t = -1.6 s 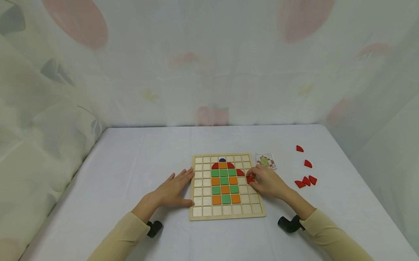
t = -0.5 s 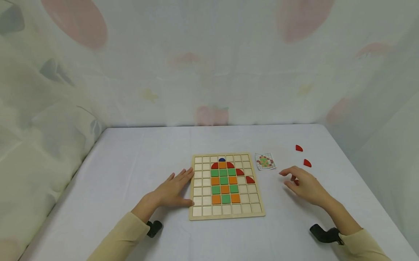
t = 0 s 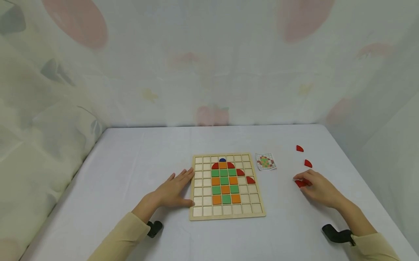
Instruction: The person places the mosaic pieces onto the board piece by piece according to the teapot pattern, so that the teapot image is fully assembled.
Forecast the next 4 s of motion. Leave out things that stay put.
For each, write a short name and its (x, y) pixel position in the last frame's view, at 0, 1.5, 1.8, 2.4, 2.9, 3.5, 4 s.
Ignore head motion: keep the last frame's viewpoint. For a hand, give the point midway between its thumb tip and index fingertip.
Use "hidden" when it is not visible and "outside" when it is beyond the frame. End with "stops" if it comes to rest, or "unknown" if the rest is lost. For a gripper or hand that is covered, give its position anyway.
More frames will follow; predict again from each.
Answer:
red quarter-circle mosaic piece: (300, 183) (295, 184) (296, 183) (295, 182) (280, 181) (256, 185) (253, 186)
right hand: (294, 186) (294, 183) (292, 186) (290, 186) (274, 185) (250, 190) (246, 191)

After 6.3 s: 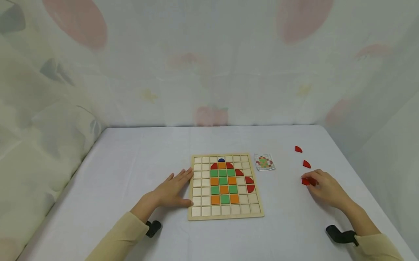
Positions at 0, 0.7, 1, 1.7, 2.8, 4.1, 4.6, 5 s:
red quarter-circle mosaic piece: (306, 181) (301, 182) (301, 183) (300, 183) (263, 186) (243, 197) stops
right hand: (303, 184) (299, 184) (298, 184) (296, 186) (258, 190) (237, 201) (239, 197) (254, 190)

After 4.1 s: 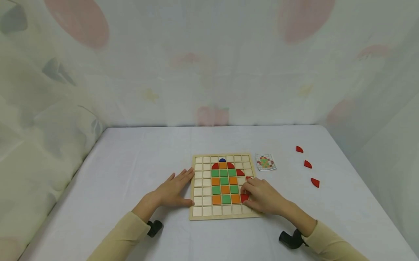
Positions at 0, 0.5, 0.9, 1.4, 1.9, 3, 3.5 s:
red quarter-circle mosaic piece: (316, 183) (316, 183) (316, 183) (316, 182) (316, 181) (313, 179) (287, 176)
right hand: (239, 201) (241, 197) (256, 191) (290, 180) (311, 182) (310, 184) (285, 179)

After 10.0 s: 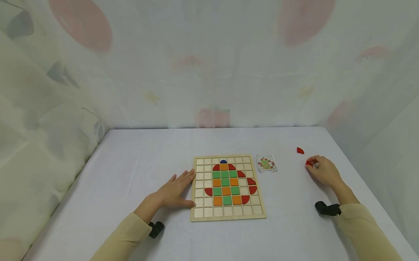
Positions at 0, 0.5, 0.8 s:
red quarter-circle mosaic piece: (309, 163) (290, 164) (274, 165)
right hand: (304, 166) (286, 166) (271, 168)

